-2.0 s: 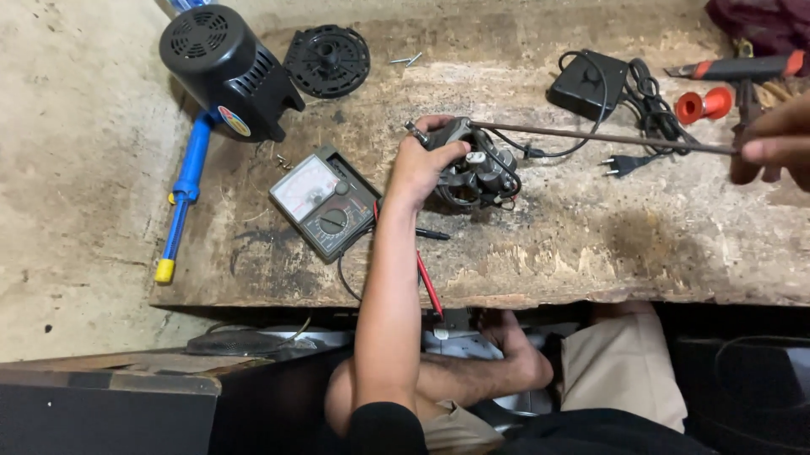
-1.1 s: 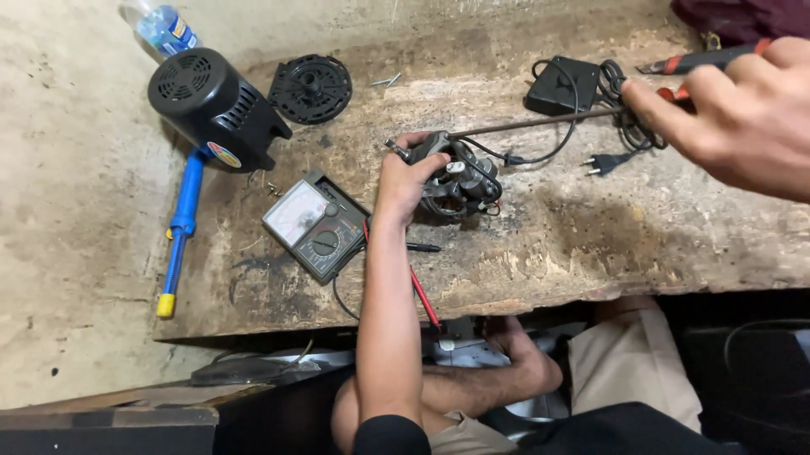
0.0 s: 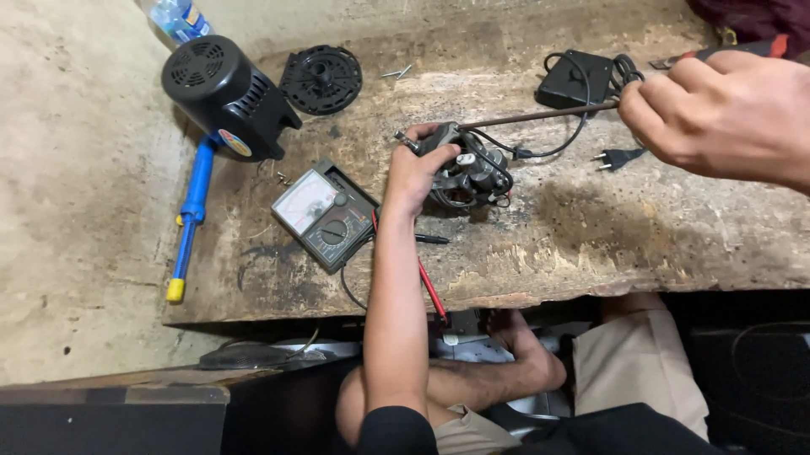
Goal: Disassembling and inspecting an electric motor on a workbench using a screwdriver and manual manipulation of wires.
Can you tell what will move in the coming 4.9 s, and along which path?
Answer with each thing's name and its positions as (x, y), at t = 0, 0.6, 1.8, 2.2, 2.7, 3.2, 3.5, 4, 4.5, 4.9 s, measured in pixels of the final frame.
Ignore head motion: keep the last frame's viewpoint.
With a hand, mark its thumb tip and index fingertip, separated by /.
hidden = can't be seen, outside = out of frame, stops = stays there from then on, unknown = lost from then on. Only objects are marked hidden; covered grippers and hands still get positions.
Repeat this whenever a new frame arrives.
long screwdriver with red and black handle: (658, 100) (652, 99) (658, 107) (639, 95) (679, 104) (676, 97) (648, 67) (624, 66) (622, 79) (614, 82)
right hand: (658, 94)/(645, 87) (659, 116)/(607, 81) (614, 115)/(608, 109) (601, 114)/(596, 107) (556, 114)/(585, 115) (569, 111)/(576, 118) (562, 97)/(554, 85) (544, 95)/(544, 88) (554, 97)/(547, 88) (539, 94)/(539, 94)

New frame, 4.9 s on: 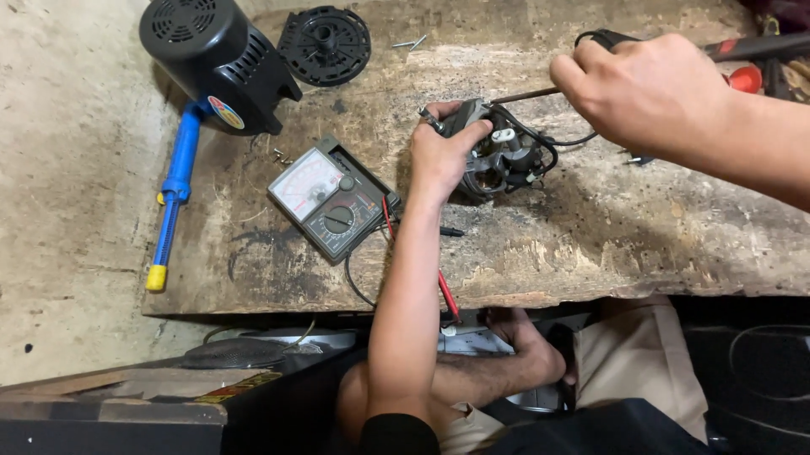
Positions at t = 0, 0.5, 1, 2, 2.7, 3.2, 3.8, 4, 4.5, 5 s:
gray metal electric motor: (494, 149) (493, 149) (493, 149) (530, 148) (524, 139) (524, 140) (522, 142) (524, 143) (520, 141) (537, 123)
long screwdriver with red and black handle: (677, 68) (685, 63) (690, 64) (767, 133) stops
small silver screw: hidden hidden hidden hidden (529, 106) (529, 109) (528, 111) (528, 106) (528, 95) (529, 84)
left hand: (489, 128)/(464, 114) (489, 127)/(465, 114) (489, 127)/(464, 114) (541, 132)/(506, 100) (530, 123)/(498, 92) (535, 123)/(503, 90) (536, 123)/(504, 94) (536, 122)/(502, 93) (533, 124)/(490, 98) (549, 111)/(512, 87)
right hand: (591, 76)/(591, 76) (576, 85)/(588, 82) (568, 87)/(584, 90) (532, 108)/(532, 110) (539, 107)/(538, 107) (536, 106)/(541, 110) (532, 110)/(545, 114) (532, 107)/(546, 109) (522, 94)/(533, 93) (533, 82)/(534, 81)

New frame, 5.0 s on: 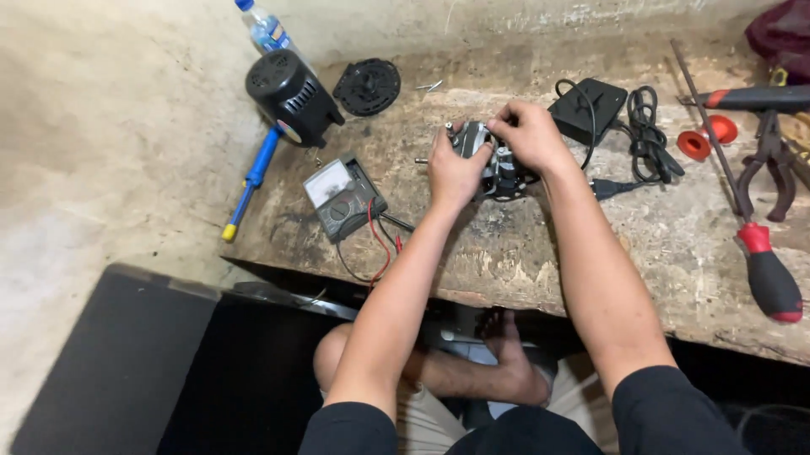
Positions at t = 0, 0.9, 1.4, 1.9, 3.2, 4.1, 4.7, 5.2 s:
gray metal electric motor: (487, 158) (499, 154) (498, 149) (488, 132) (473, 131) (462, 133) (457, 128) (427, 111)
small silver screw: (487, 128) (491, 123) (499, 126) hidden (514, 114) (489, 94) (474, 82) (474, 82)
black motor cable: (586, 162) (586, 162) (586, 162) (586, 162) (586, 162) (586, 162) (586, 162) (521, 137)
left hand: (487, 149)/(462, 130) (502, 145)/(475, 124) (497, 138)/(473, 116) (491, 122)/(475, 97) (479, 128)/(460, 100) (463, 121)/(447, 101) (451, 110)/(438, 102) (381, 110)/(400, 94)
right hand: (489, 126)/(494, 126) (505, 116)/(507, 121) (502, 121)/(506, 120) (499, 100)/(504, 105) (500, 108)/(503, 100) (500, 70)/(508, 72) (506, 92)/(514, 75) (499, 137)/(520, 113)

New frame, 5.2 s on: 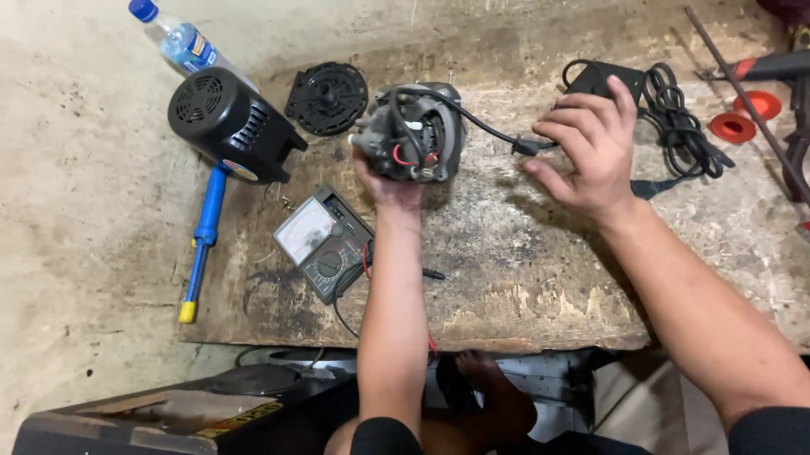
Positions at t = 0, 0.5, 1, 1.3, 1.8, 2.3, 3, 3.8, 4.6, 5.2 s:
gray metal electric motor: (413, 133) (419, 131) (436, 129) (452, 139) (456, 134) (485, 117) (516, 118) (517, 158) (450, 131) (458, 128)
black motor cable: (525, 147) (531, 99) (545, 153) (529, 161) (517, 139) (563, 61) (581, 67) (565, 191) (539, 205) (514, 188)
left hand: (355, 139)/(374, 116) (368, 132)/(395, 113) (407, 130)/(393, 105) (439, 132)/(407, 115) (449, 122)/(409, 112) (489, 141)/(420, 102) (510, 140)/(468, 95) (519, 160)/(490, 114) (428, 120)/(414, 119) (412, 118)/(433, 110)
right hand: (521, 163)/(540, 128) (585, 95)/(593, 109) (588, 102)/(586, 104) (588, 102)/(585, 99) (527, 156)/(531, 163) (565, 114)/(490, 134) (486, 165)/(526, 116) (560, 143)/(539, 119) (553, 203)/(554, 181) (526, 147)/(515, 133)

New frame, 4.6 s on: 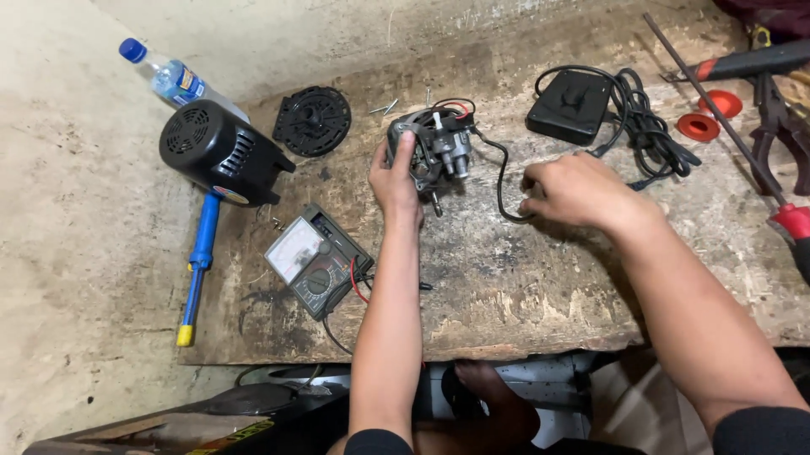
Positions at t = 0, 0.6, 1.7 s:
gray metal electric motor: (429, 148) (434, 145) (445, 152)
black motor cable: (526, 212) (502, 196) (511, 184)
left hand: (406, 139)/(395, 139) (388, 139)/(409, 130) (415, 138)/(415, 131)
right hand: (531, 212)/(531, 191) (496, 161)/(485, 148) (480, 184)/(493, 176)

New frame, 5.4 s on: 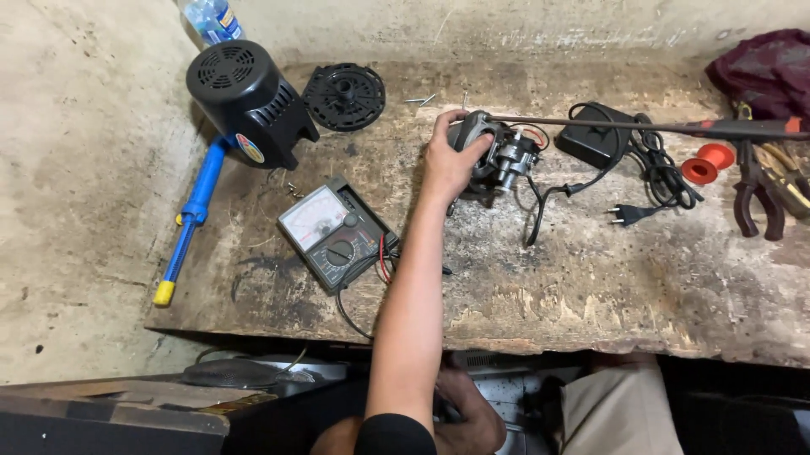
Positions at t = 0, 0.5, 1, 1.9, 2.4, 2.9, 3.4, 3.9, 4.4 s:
long screwdriver with red and black handle: hidden hidden (707, 107) (651, 105) (694, 157) (676, 167) (675, 166) (702, 106) (699, 102)

